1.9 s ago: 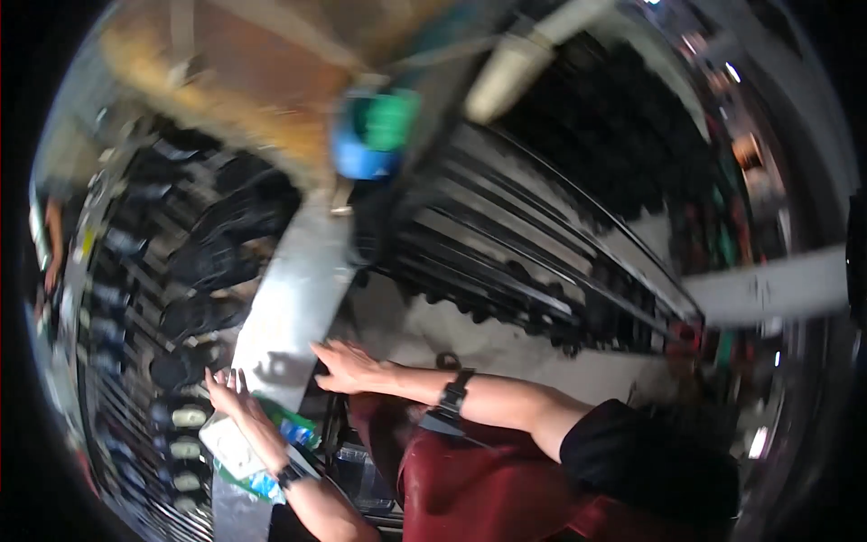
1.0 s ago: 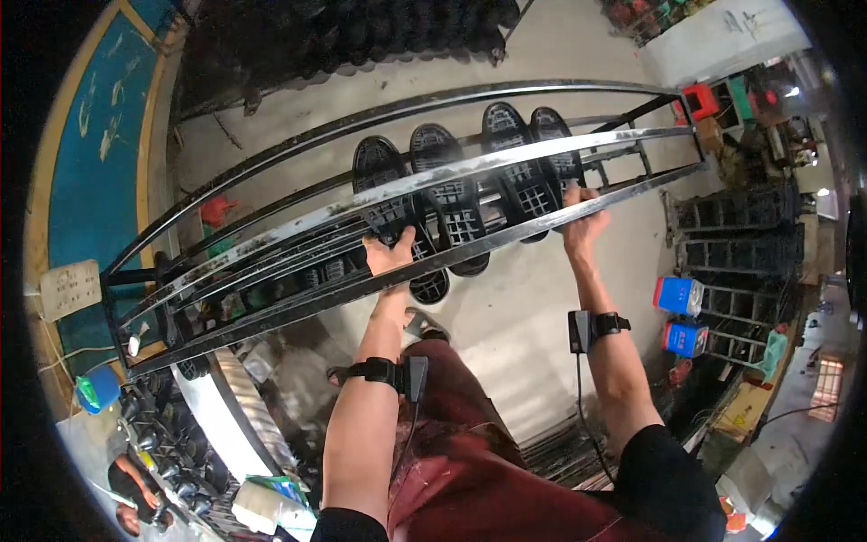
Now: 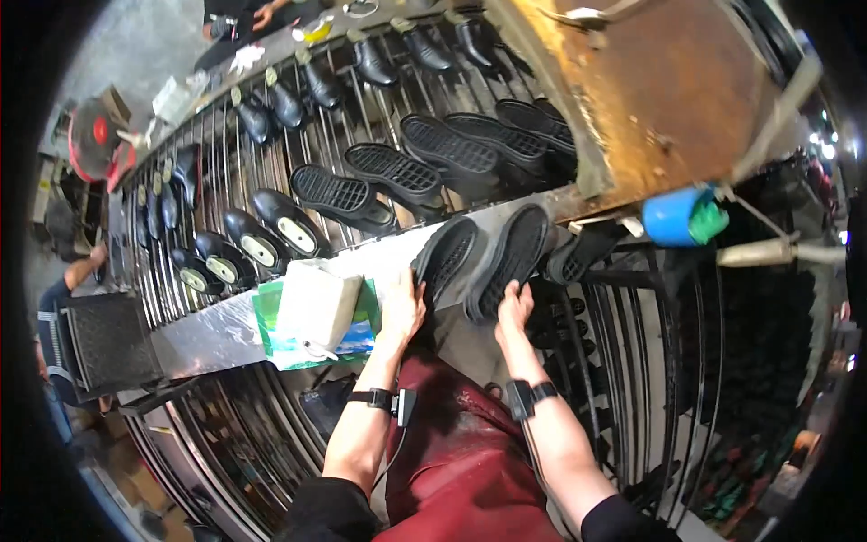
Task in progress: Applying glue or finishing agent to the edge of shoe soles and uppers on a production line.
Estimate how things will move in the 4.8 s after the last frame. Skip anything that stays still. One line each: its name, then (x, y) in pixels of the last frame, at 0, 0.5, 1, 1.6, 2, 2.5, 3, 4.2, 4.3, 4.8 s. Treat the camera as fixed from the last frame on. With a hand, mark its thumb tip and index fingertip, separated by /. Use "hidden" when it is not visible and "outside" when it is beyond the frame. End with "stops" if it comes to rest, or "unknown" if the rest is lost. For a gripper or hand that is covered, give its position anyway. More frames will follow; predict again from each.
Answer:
black rubber sole: (444, 260) (378, 287) (253, 233) (248, 221) stops
black rubber sole: (512, 257) (500, 250) (279, 202) (286, 207) stops
black rubber sole: (436, 271) (418, 268) (418, 268) (418, 268) (429, 271) (182, 282) (202, 257) (190, 257) stops
black rubber sole: (499, 274) (497, 267) (497, 244) (497, 244) (505, 258) (441, 258) (210, 244) stops
black shoe upper on last: hidden hidden hidden hidden hidden hidden hidden hidden (180, 458) (233, 354)
left hand: (422, 288)/(411, 274) (363, 323)/(355, 322) (245, 239)/(246, 249) (311, 238)/(298, 227) (420, 311)/(397, 294) (187, 303)/(185, 297) (202, 263)/(204, 263) unknown
right hand: (513, 278)/(517, 275) (488, 258)/(488, 262) (286, 236)/(313, 194) (374, 245)/(386, 229) (480, 263)/(499, 282) (435, 303)/(444, 266) (216, 264)/(231, 232) (326, 369)/(332, 363) (327, 351)/(343, 344) (310, 362)/(313, 360)

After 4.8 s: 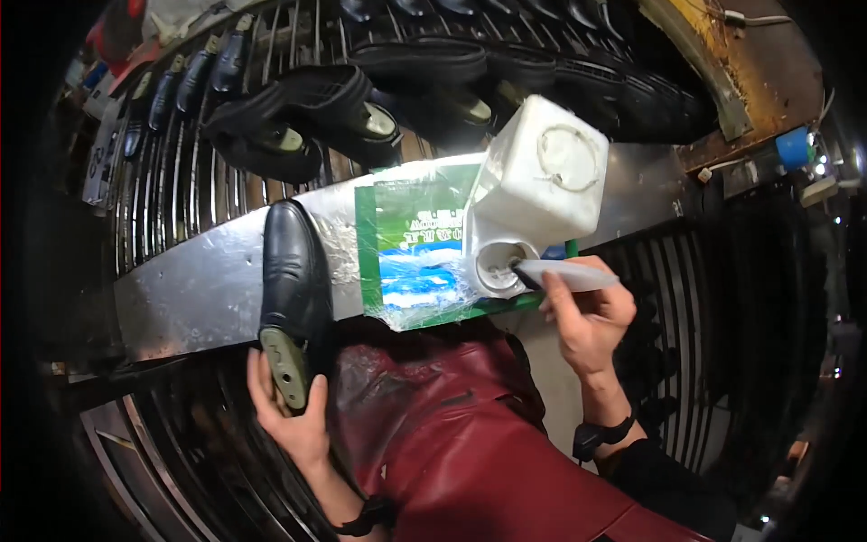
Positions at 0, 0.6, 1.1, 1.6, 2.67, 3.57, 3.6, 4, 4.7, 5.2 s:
white-handled glue brush: (564, 275) (530, 279) (561, 308) (415, 339) (435, 399) (474, 460) (475, 460) (441, 329) (525, 282) (523, 264)
black shoe upper on last: (293, 295) (296, 340) (350, 369) (346, 373) (349, 374) (360, 364) (358, 362) (318, 296) (374, 346) (397, 355)
left hand: (322, 372)/(257, 343) (290, 395)/(276, 337) (334, 364)/(304, 365) (334, 375)/(326, 364) (330, 363)/(323, 347) (318, 350)/(308, 311) (315, 346)/(305, 306) (310, 319)/(288, 263) (357, 395)/(340, 344) (379, 415)/(361, 354)
right hand: (544, 277)/(549, 273) (516, 278)/(518, 277) (554, 305)/(558, 299) (408, 340)/(403, 330) (424, 410)/(422, 400) (459, 473)/(453, 458) (459, 471)/(454, 456) (433, 357)/(407, 327) (522, 280)/(521, 272) (548, 241)/(530, 252)

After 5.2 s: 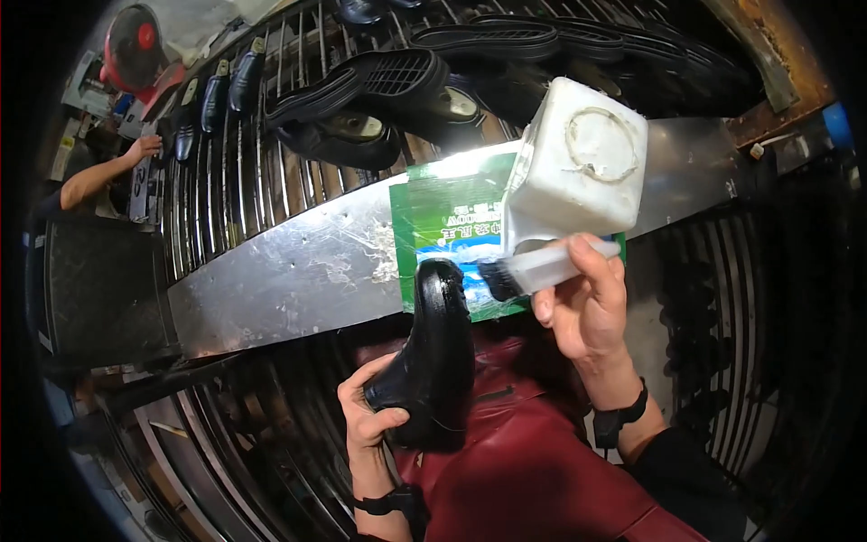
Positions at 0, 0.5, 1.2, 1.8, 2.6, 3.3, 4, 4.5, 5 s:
white-handled glue brush: (549, 266) (497, 424) (497, 481) (510, 441) (395, 264) (496, 265) (575, 289) (558, 280) (464, 324)
black shoe upper on last: (431, 355) (410, 374) (385, 371) (385, 344) (355, 368) (254, 169) (269, 176) stops
black shoe upper on last: hidden hidden hidden hidden hidden hidden hidden (233, 529) (391, 366)
left hand: (409, 413)/(397, 353) (377, 398)/(392, 354) (342, 361)/(378, 347) (407, 357)/(384, 327) (340, 405)/(346, 348) (269, 159)/(244, 179) unknown
right hand: (575, 240)/(557, 252) (485, 429)/(488, 419) (483, 500)/(474, 485) (507, 456)/(473, 445) (404, 237)/(401, 255) (516, 245)/(511, 252) (576, 285)/(572, 269) (551, 277)/(552, 270) (466, 313)/(462, 308)

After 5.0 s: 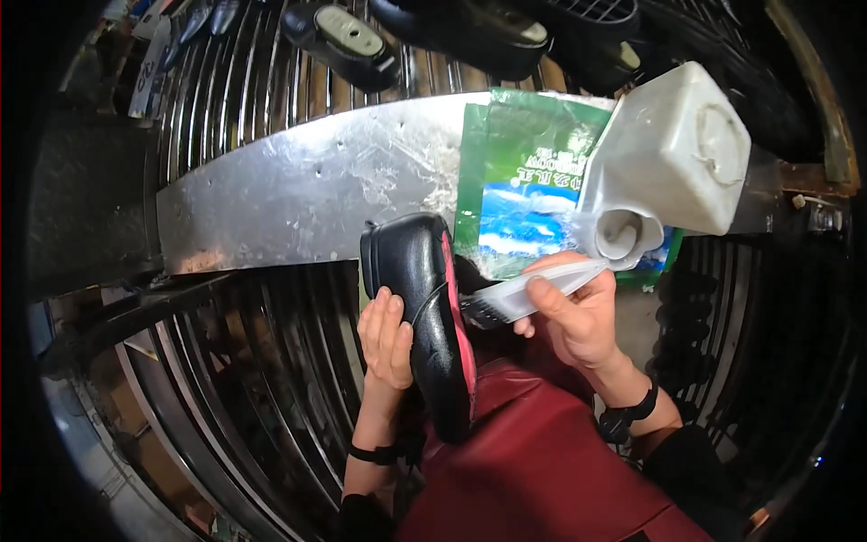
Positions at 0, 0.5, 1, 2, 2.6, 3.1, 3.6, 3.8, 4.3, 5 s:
white-handled glue brush: (535, 291) (492, 204) (520, 467) (597, 370) (640, 265) (635, 246) (556, 423) (544, 469) (571, 479) (547, 273)
black shoe upper on last: (423, 320) (410, 333) (434, 386) (402, 293) (465, 292) (513, 347) (494, 385) (481, 394) (450, 393) (467, 404)
left hand: (411, 331)/(407, 317) (407, 330)/(402, 319) (408, 319)/(398, 299) (409, 265)/(372, 180) (392, 336)/(370, 268) (430, 393)/(424, 321) (401, 366)/(430, 315) (403, 347)/(424, 314) (374, 301)/(420, 282) (364, 312)/(403, 280)
right hand: (543, 279)/(535, 272) (477, 203)/(475, 204) (528, 482)/(508, 454) (566, 375)/(572, 359) (636, 258)/(636, 252) (667, 230)/(644, 229) (534, 428)/(541, 417) (522, 472)/(531, 460) (544, 481)/(549, 473) (583, 237)/(562, 248)

